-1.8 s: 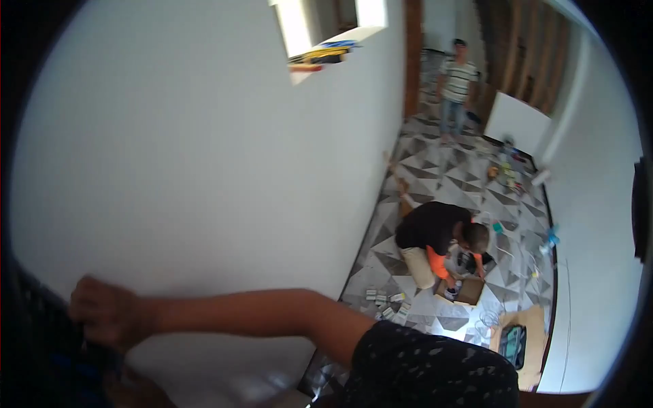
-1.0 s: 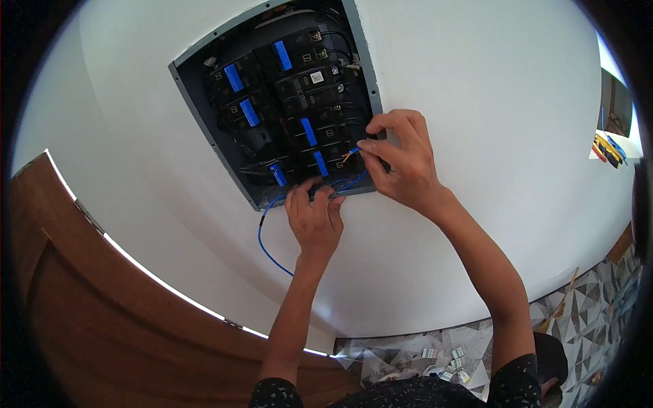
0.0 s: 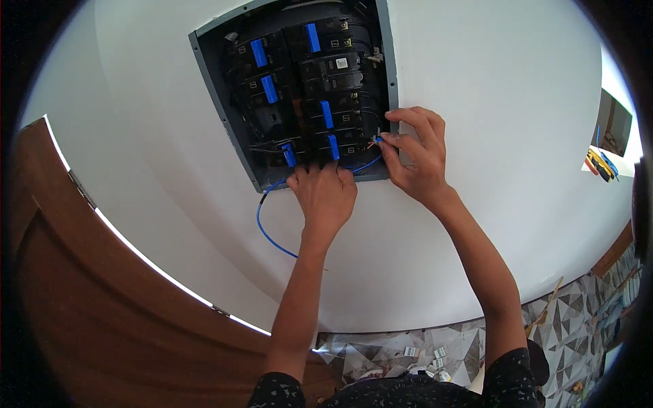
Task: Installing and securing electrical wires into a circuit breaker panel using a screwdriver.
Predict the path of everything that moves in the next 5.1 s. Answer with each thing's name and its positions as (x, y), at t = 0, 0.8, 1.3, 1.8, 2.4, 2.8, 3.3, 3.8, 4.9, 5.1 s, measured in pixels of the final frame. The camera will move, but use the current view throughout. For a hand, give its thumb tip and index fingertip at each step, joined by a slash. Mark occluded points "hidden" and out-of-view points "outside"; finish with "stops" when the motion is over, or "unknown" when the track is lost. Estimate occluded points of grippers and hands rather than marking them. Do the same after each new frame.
blue electrical wire with black tape: (282, 182) hidden hidden (334, 176) (320, 178) (328, 203) (320, 201) (314, 205) (326, 210) (320, 214)
left hand: (343, 170)/(337, 167) (316, 165)/(302, 159) (294, 150)/(295, 142) (297, 156)/(283, 150) (295, 162)/(287, 156) (321, 171)/(307, 162) (311, 171)/(298, 161) (304, 172)/(293, 165) (313, 175)/(298, 167) (304, 177)/(291, 171)
right hand: (390, 143)/(391, 139) (349, 154)/(362, 149) (347, 175)/(357, 176) (366, 184)/(365, 178) (454, 329)/(456, 326) outside (423, 372)/(423, 373) (420, 392)/(421, 393) (420, 386)/(423, 387) (416, 387)/(417, 386)

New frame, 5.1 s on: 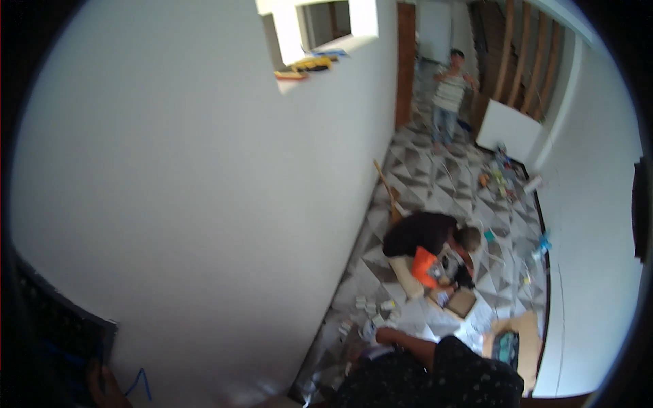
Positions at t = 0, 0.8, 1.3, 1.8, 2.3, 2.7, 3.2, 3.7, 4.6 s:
blue electrical wire with black tape: (142, 372) (143, 365) (122, 365) (120, 363) (119, 359) (119, 358) (116, 353) hidden hidden
left hand: (105, 364)/(99, 364) (106, 359)/(102, 358) (97, 356)/(89, 354) (95, 354)/(89, 351) (93, 350)/(88, 348) (94, 349)/(88, 347) (94, 347)/(84, 341) (93, 343)/(89, 341) (95, 341)/(89, 338)
right hand: (380, 343)/(380, 341) (361, 338)/(363, 337) (373, 349)/(374, 348) (373, 344)/(373, 343) (378, 346)/(378, 344) (378, 345)/(377, 343) (382, 346)/(381, 345) (390, 347)/(392, 348) (393, 345)/(398, 347)

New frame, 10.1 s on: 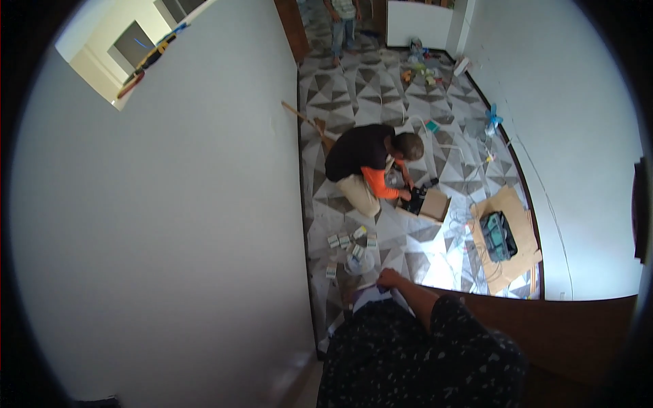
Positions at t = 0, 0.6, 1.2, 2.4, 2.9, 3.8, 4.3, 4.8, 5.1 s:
right hand: (375, 278)/(380, 277) (377, 279)/(381, 278) (404, 257)/(410, 241) (410, 241)/(413, 231) (411, 241)/(414, 230) (412, 240)/(416, 231) (409, 247)/(411, 238) stops

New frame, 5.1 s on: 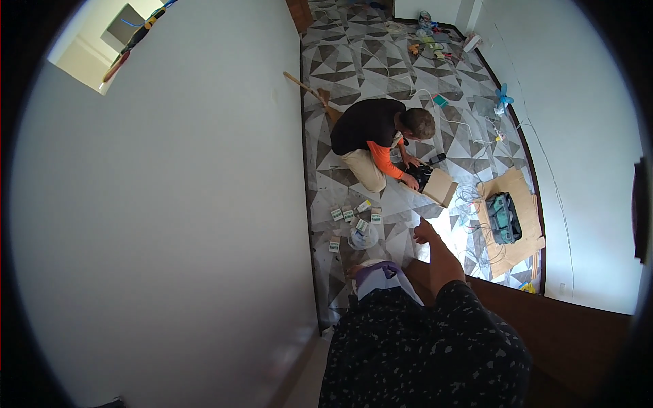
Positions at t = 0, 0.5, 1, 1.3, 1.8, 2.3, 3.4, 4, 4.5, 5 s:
right hand: (416, 230)/(420, 218) (415, 229)/(421, 216) (416, 227)/(422, 213) (414, 232)/(419, 218) (413, 233)/(418, 221) (354, 232)/(353, 223) unknown

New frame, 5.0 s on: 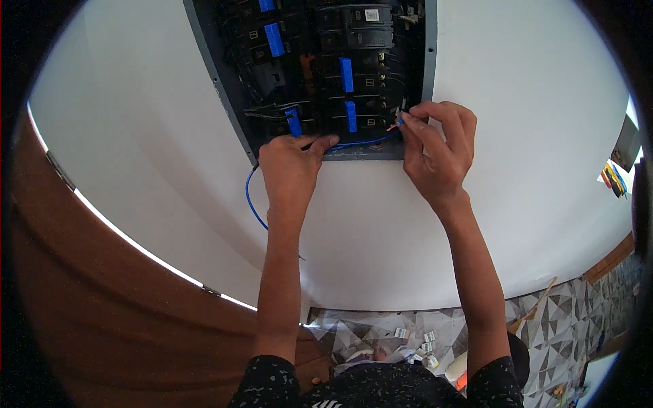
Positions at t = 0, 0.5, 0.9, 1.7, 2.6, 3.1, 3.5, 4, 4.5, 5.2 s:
blue electrical wire with black tape: (257, 165) (265, 158) (265, 155) (258, 171) (284, 145) (294, 141) (296, 141) (296, 141) (300, 141) (308, 147)
left hand: (330, 138)/(322, 139) (333, 139)/(324, 137) (333, 153)/(329, 139) (331, 136)/(320, 138) (359, 151)/(347, 138) (387, 160)/(369, 141) (385, 160)/(369, 142) (390, 159)/(372, 141) (395, 160)/(371, 139) (401, 138)/(392, 134)
right hand: (408, 121)/(408, 118) (408, 113)/(410, 114) (415, 121)/(418, 117) (402, 107)/(404, 103) (400, 104)/(398, 97) (402, 108)/(400, 102) (403, 101)/(403, 97) (397, 86)/(403, 83) (404, 88)/(405, 84) (399, 96)/(405, 93)

